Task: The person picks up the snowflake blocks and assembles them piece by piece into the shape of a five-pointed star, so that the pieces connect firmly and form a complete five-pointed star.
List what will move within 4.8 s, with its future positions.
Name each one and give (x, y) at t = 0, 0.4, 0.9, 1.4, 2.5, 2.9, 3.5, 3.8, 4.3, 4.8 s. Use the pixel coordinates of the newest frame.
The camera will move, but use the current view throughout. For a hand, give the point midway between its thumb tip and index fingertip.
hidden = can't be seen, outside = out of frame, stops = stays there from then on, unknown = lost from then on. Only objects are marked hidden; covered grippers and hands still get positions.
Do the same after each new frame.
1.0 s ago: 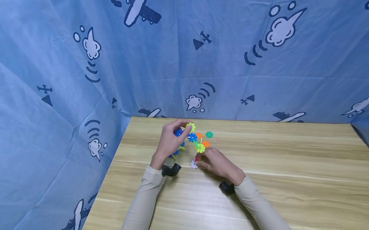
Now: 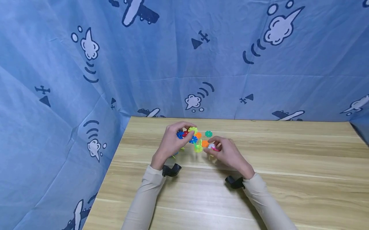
multicolored snowflake block chain: (193, 139) (196, 140) (200, 143) (201, 144) (201, 142) (201, 141) (201, 138) (200, 139) (199, 142) (194, 146)
white and pink snowflake block pair: (213, 148) (217, 132) (218, 128) (218, 128) (214, 132) (214, 131) (214, 130) (212, 132) (207, 134) (199, 128)
left hand: (202, 130) (205, 133) (209, 137) (211, 138) (210, 134) (210, 133) (215, 137) (213, 137) (214, 140) (207, 135)
right hand: (212, 148) (220, 133) (223, 128) (221, 131) (216, 136) (217, 132) (222, 131) (220, 132) (217, 135) (214, 144)

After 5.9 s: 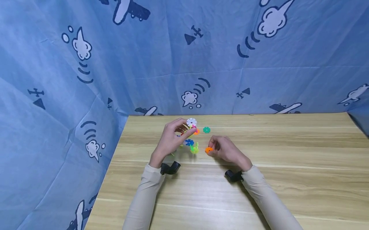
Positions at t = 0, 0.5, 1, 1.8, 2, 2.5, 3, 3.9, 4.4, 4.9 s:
multicolored snowflake block chain: (189, 142) (191, 142) (194, 144) (200, 142) (200, 142) (201, 143) (199, 141) (198, 146) (191, 140) (188, 136)
white and pink snowflake block pair: (192, 124) (192, 123) (196, 126) (196, 129) (196, 129) (196, 131) (193, 128) (191, 131) (183, 131) (179, 128)
orange snowflake block: (209, 150) (208, 137) (205, 135) (207, 132) (207, 133) (206, 133) (205, 129) (201, 134) (191, 129) (184, 123)
left hand: (201, 129) (201, 129) (204, 132) (206, 132) (206, 132) (207, 134) (205, 130) (205, 134) (196, 128) (189, 123)
right hand: (216, 151) (213, 141) (212, 140) (213, 135) (214, 134) (212, 135) (213, 133) (210, 137) (219, 128) (198, 139)

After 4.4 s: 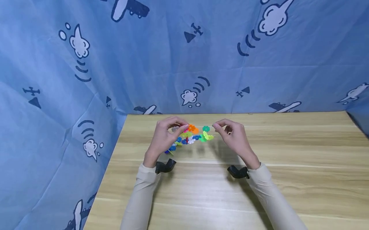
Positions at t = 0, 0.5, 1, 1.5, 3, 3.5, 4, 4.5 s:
orange snowflake block: (191, 128) (185, 123) (188, 123) (186, 122) (192, 128) (193, 128) stops
white, blue and yellow snowflake block cluster: (179, 141) (179, 141) (179, 141) (180, 141) (204, 119) (202, 119) (199, 120) (199, 120)
left hand: (196, 127) (189, 122) (191, 123) (190, 122) (196, 127) stops
right hand: (219, 127) (198, 138) (182, 137) (187, 145) (210, 121) (207, 122) (205, 124) (204, 125)

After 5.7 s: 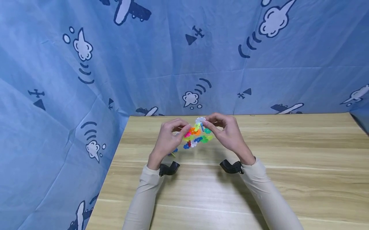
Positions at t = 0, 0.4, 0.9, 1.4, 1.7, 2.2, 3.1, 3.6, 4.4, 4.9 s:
multicolored snowflake block chain: (193, 141) (192, 142) (193, 143) (185, 142) (185, 142) (184, 142) (185, 142) (187, 142) (192, 143) (194, 143)
white and pink snowflake block pair: (187, 135) (182, 132) (182, 136) (174, 132) hidden hidden hidden hidden hidden (186, 141)
orange snowflake block: (194, 131) (191, 130) (188, 135) (178, 129) (177, 129) (175, 129) hidden hidden (194, 135) (194, 135)
white, blue and yellow snowflake block cluster: (199, 123) (199, 124) (195, 128) (183, 122) (182, 122) (181, 122) (181, 121) (183, 122) (190, 124) (190, 125)
green snowflake block: (208, 131) (208, 131) (208, 131) (208, 131) (207, 131) (208, 136) (211, 146) (210, 128) (199, 131) (200, 130)
left hand: (198, 128) (201, 128) (204, 132) (193, 127) (192, 126) (190, 126) (190, 126) (192, 126) (200, 128) (201, 128)
right hand: (209, 123) (209, 124) (204, 127) (216, 126) (215, 135) (214, 138) (217, 148) (216, 132) (206, 134) (206, 132)

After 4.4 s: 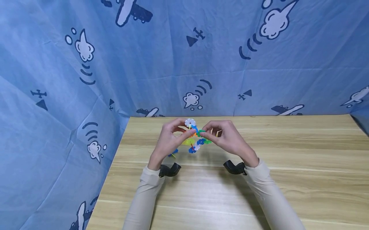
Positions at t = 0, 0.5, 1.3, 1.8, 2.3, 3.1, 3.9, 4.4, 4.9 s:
multicolored snowflake block chain: (193, 144) (195, 144) (195, 142) (196, 142) (196, 142) (197, 143) (198, 139) (196, 143) (194, 134)
orange snowflake block: (194, 135) (194, 136) (196, 136) (195, 136) (195, 136) (195, 136) (195, 135) (191, 139) (184, 133)
white, blue and yellow snowflake block cluster: (191, 125) (191, 126) (190, 127) (190, 128) (190, 128) (190, 128) (188, 129) (185, 133) (171, 129)
green snowflake block: (200, 132) (201, 130) (203, 130) (202, 130) (202, 130) (202, 130) (199, 128) (197, 130) (186, 127)
left hand: (200, 129) (201, 129) (200, 131) (200, 132) (199, 131) (199, 132) (202, 129) (201, 131) (191, 126)
right hand: (207, 135) (207, 133) (208, 134) (207, 135) (206, 134) (206, 134) (206, 132) (203, 132) (220, 115)

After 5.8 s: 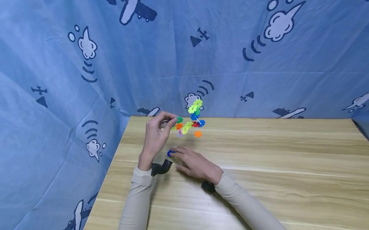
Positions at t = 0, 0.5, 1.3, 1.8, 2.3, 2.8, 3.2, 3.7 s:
multicolored snowflake block chain: (191, 125) (192, 126) (192, 129) (194, 132) (193, 131) (195, 132) (196, 134) (198, 136)
white and pink snowflake block pair: (180, 133) (180, 134) (180, 137) (182, 139) (181, 140) (182, 140) (183, 142) (185, 143)
orange snowflake block: (179, 127) (180, 127) (181, 129) (183, 131) (182, 131) (183, 132) (184, 133) (187, 135)
white, blue and yellow snowflake block cluster: hidden hidden (168, 125) (170, 127) (169, 127) (170, 128) (171, 129) (174, 130)
green snowflake block: (179, 119) (180, 120) (182, 123) (184, 125) (184, 124) (185, 125) (186, 126) (189, 128)
blue and yellow snowflake block cluster: (171, 153) (184, 155) (209, 134) (200, 146) (201, 145) (214, 135) (223, 116) (225, 111)
left hand: (184, 119) (185, 120) (187, 122) (189, 123) (188, 124) (190, 125) (191, 126) (194, 128)
right hand: (179, 160) (187, 156) (211, 136) (216, 138) (207, 147) (215, 134) (226, 116) (229, 112)

